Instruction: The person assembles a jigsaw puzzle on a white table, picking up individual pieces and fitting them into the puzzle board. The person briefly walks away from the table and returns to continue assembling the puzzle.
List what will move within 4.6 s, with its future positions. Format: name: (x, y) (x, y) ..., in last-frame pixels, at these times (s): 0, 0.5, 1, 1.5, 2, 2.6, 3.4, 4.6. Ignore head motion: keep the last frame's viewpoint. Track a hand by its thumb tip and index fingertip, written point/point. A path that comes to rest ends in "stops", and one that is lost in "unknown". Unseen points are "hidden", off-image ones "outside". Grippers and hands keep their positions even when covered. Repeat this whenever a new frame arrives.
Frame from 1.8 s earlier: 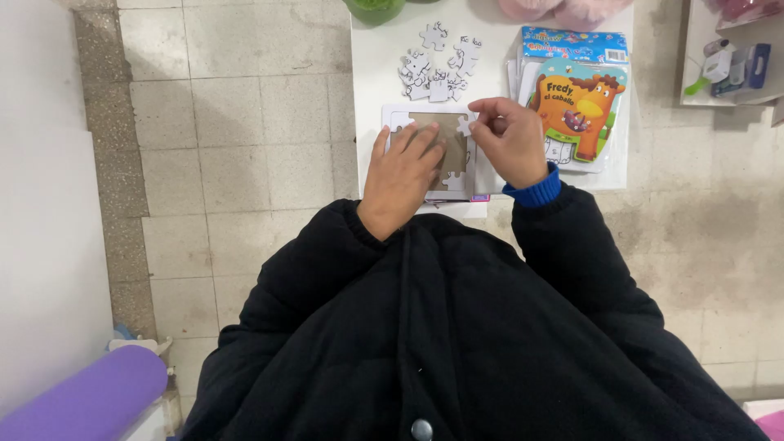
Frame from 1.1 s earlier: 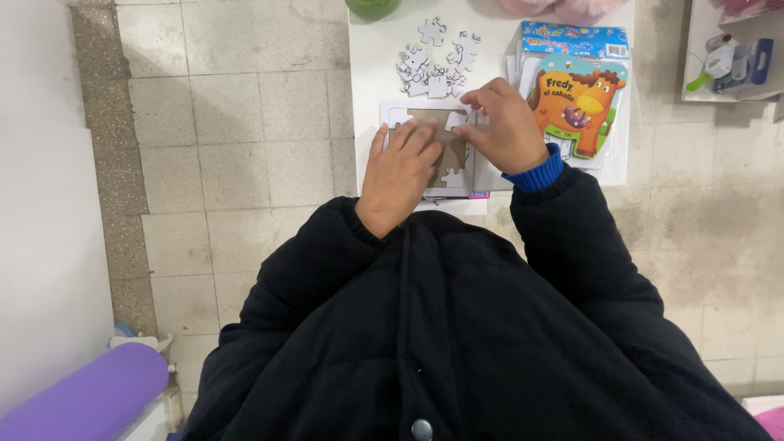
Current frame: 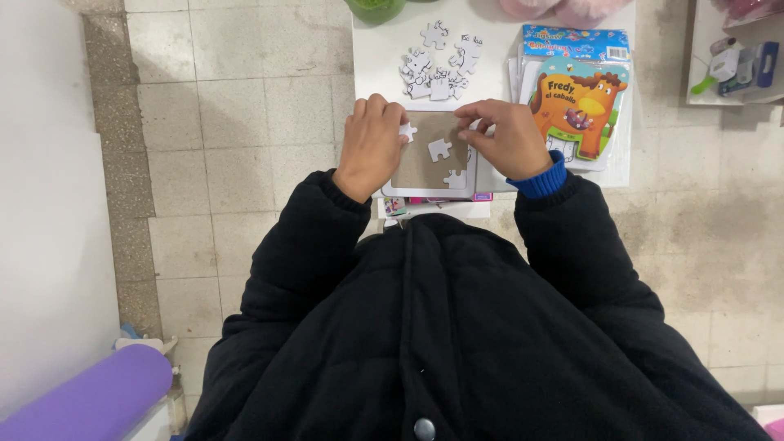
blank white corner puzzle piece: (440, 149) (440, 149) (440, 151) (441, 152) (438, 149) (427, 161) (408, 120) (405, 128)
blank white corner puzzle piece: (407, 130) (424, 123) (466, 119) (457, 127) (456, 124) (460, 122) hidden (459, 117)
left hand: (406, 140)/(401, 123) (425, 128)/(423, 119) (448, 150)/(443, 153) (439, 156)/(438, 147) (435, 163)/(434, 144) (430, 170)/(422, 149) (399, 120)/(405, 108) (399, 135)/(404, 119)
right hand: (465, 136)/(459, 111) (458, 127)/(456, 113) (469, 125)/(464, 106) (459, 125)/(458, 115) (460, 120)/(458, 114) (459, 137)/(457, 119) (436, 143)/(424, 119) (427, 152)/(409, 132)

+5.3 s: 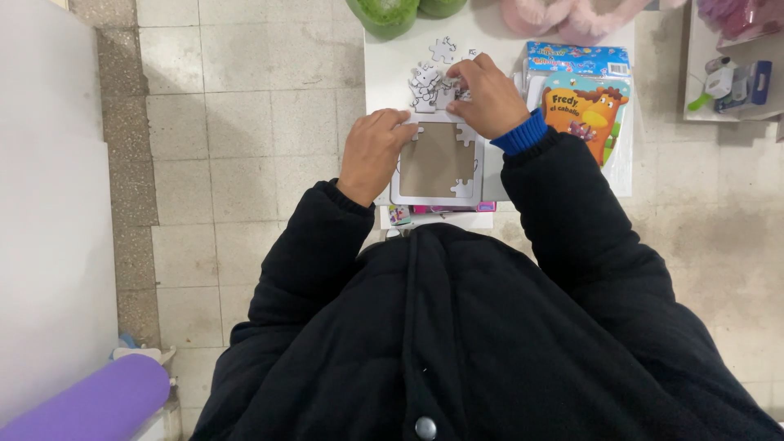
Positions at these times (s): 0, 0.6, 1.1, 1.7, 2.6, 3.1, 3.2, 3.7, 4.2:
blank white corner puzzle piece: (414, 131) (396, 120) stops
white edge puzzle piece with small line marks: (450, 97) (473, 78) (440, 167) (442, 176) (445, 173) (443, 166) (443, 167) (441, 176) (432, 188)
left hand: (405, 138)/(415, 130) (398, 135)/(411, 125) (438, 172)/(440, 157) (435, 168)/(431, 166) (435, 186)/(443, 181) (425, 188)/(433, 174) (420, 191)/(434, 172) (422, 193)/(431, 183) (423, 192)/(437, 182)
right hand: (449, 109)/(453, 78) (484, 76)/(482, 61) (453, 174)/(447, 160) (459, 196)/(455, 172) (456, 197)/(449, 175) (463, 193)/(454, 178) (465, 194)/(457, 184) (463, 203)/(452, 196) (480, 112)/(482, 83)

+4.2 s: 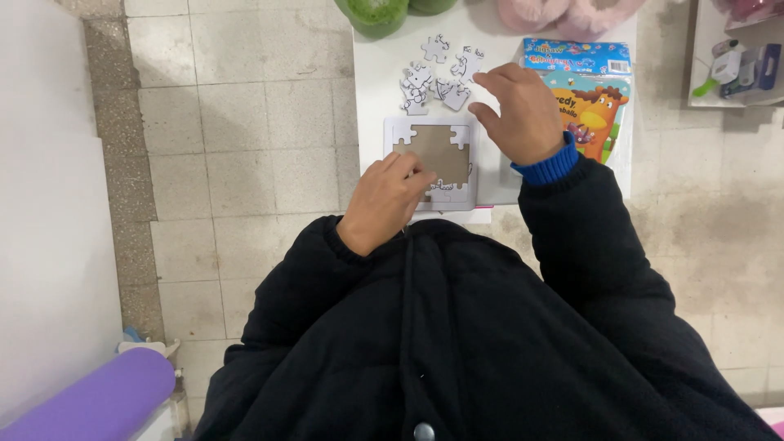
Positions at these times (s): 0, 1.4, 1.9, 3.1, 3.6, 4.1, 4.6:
white edge puzzle piece with curved line: (466, 69) (476, 83) (435, 156) (418, 156) (406, 153) (406, 147) (406, 143)
left hand: (417, 190)/(432, 181) (421, 187)/(430, 176) (426, 159)/(424, 132) (418, 153)/(411, 135) (413, 153)/(408, 132) (413, 155)/(406, 133) (415, 157)/(410, 138)
right hand: (475, 109)/(477, 79) (486, 83)/(486, 73) (455, 149)/(447, 138) (446, 147)/(445, 128) (444, 150)/(436, 118) (463, 135)/(458, 116) (437, 146)/(433, 127)

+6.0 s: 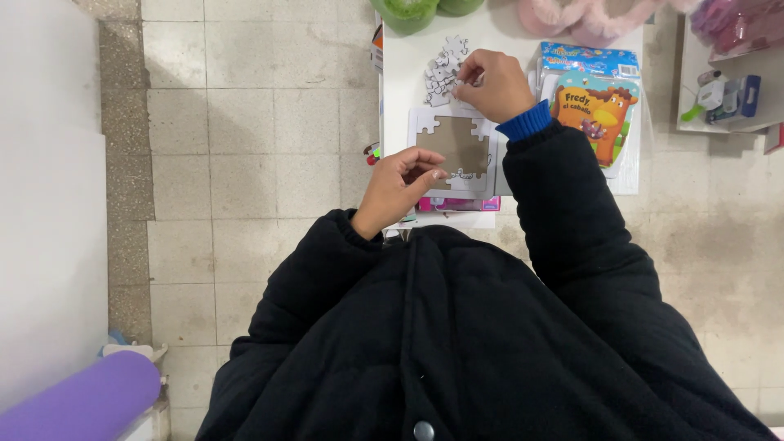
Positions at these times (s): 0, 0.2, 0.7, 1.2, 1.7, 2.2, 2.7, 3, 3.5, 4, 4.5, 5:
white edge puzzle piece with curved line: (462, 83) (471, 77) (500, 93) (479, 132) (479, 132) (477, 130) (474, 131) (472, 131) (473, 132) (469, 136) (468, 130) (485, 159)
left hand: (440, 174)/(441, 161) (441, 173)/(443, 161) (464, 197)/(470, 172) (464, 187)/(466, 163) (460, 189)/(470, 158) (459, 188)/(468, 156) (457, 190)/(466, 158) (458, 189)/(465, 156) (456, 185)/(464, 157) (452, 178)/(454, 169) (443, 176)/(451, 164) (431, 170)/(440, 141)
right hand: (455, 90)/(464, 79) (474, 72)/(473, 62) (502, 96)/(500, 80) (482, 133)/(473, 121) (479, 129)/(469, 113) (478, 128)/(470, 118) (475, 129)/(468, 116) (501, 118)/(499, 106) (481, 136)/(477, 123) (486, 162)/(470, 143) (486, 165)/(467, 137) (488, 173)/(471, 155)

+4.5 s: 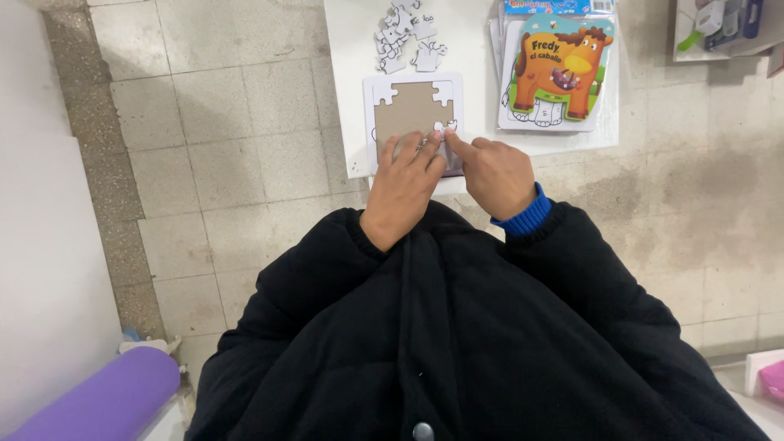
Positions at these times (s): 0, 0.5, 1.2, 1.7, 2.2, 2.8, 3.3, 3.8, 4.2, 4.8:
white edge puzzle piece with curved line: (446, 129) (460, 159) stops
white puzzle piece with black drawing: (391, 62) (391, 62) (391, 62) (391, 62) (391, 62) (410, 105) (418, 121) (427, 179) (428, 181) (430, 186)
left hand: (426, 174)/(433, 162) (412, 168)/(420, 139) (410, 165)/(412, 152) (410, 172)/(416, 156) (418, 174)/(422, 161) (418, 177)/(425, 164) (416, 167)/(417, 143) (421, 169)/(420, 167) (418, 164)/(414, 166) (426, 172)/(415, 172)
right hand: (469, 160)/(449, 133) (471, 170)/(453, 152) (463, 161)/(450, 142) (475, 136)/(469, 116) (453, 103)/(451, 78) (418, 102)/(412, 77) (440, 98)/(439, 89) (459, 177)/(453, 162) (454, 192)/(449, 173) (450, 197)/(444, 174)

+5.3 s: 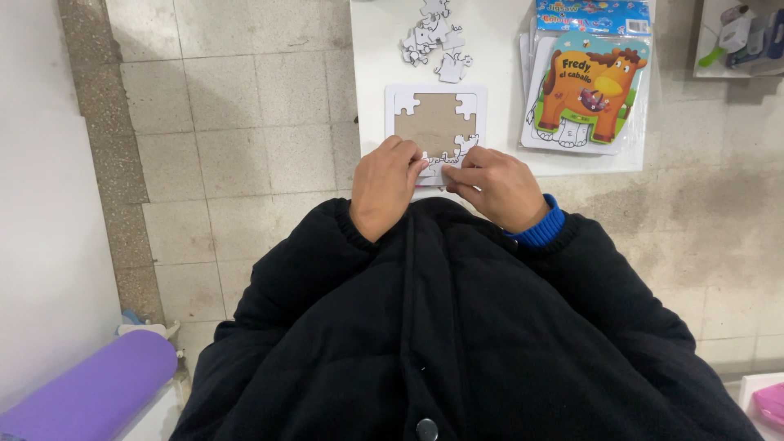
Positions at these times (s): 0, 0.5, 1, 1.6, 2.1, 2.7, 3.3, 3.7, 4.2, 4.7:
white puzzle piece with black drawing: (426, 167) (425, 164) (423, 164) (422, 163) (421, 163) (422, 165) (447, 154) (448, 153) (471, 52) (468, 47)
left hand: (427, 163)/(415, 162) (418, 161)/(417, 159) (414, 163)/(416, 158) (406, 168)/(414, 158) (408, 162)/(414, 157) (413, 154)/(421, 151) (440, 153)/(434, 129) (436, 155)/(437, 133) (437, 162)/(438, 144) (439, 168)/(440, 152)
right hand: (450, 187)/(442, 172) (452, 186)/(444, 171) (451, 188)/(443, 171) (452, 186)/(442, 171) (452, 181)/(442, 169) (455, 182)/(444, 167) (457, 158)/(453, 140) (459, 158)/(452, 136) (474, 68)/(472, 33) (449, 67)/(462, 37)

